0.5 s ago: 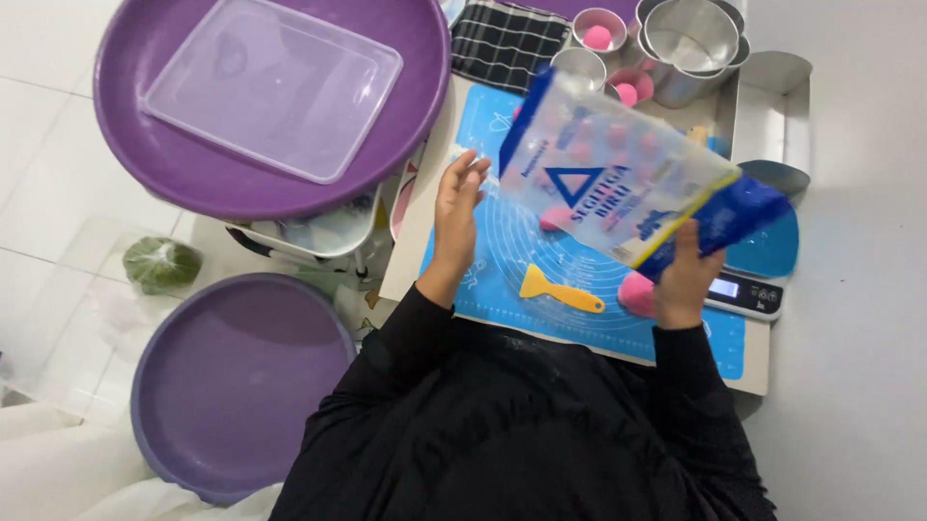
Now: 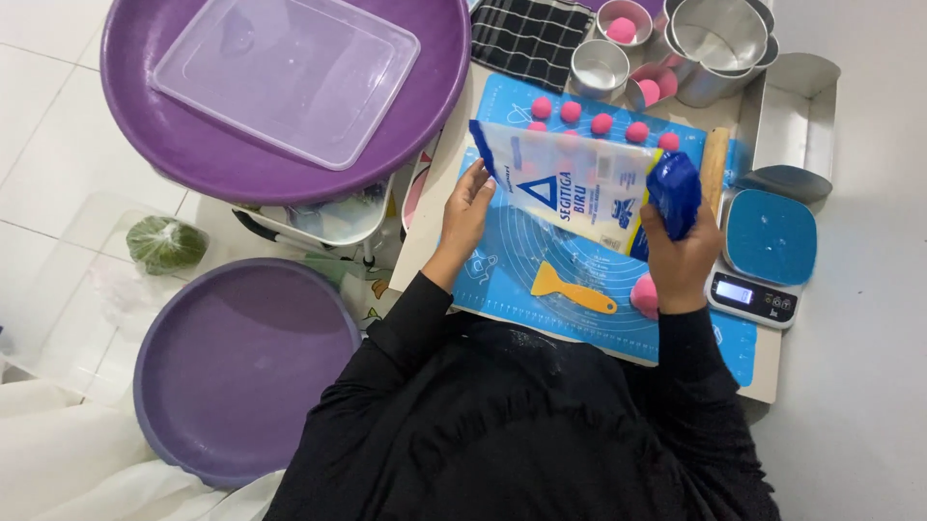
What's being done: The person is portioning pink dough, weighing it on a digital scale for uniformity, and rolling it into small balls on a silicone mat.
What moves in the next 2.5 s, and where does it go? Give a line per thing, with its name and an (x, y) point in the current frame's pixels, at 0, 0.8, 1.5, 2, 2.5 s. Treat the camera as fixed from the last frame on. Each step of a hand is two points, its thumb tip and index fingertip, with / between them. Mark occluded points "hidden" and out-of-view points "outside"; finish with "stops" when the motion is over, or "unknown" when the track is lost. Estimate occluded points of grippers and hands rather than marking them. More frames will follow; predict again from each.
blue and clear flour bag: (582, 185) (583, 158) (705, 188) (574, 166) (288, 127)
left hand: (490, 182)/(479, 157) (489, 184)/(479, 162) (644, 197)/(645, 122) (583, 188)/(573, 193) (234, 126)/(258, 107)
right hand: (639, 204)/(663, 201) (641, 161)/(666, 160) (738, 260)/(696, 238) (594, 228)/(545, 230) (515, 265)/(484, 275)

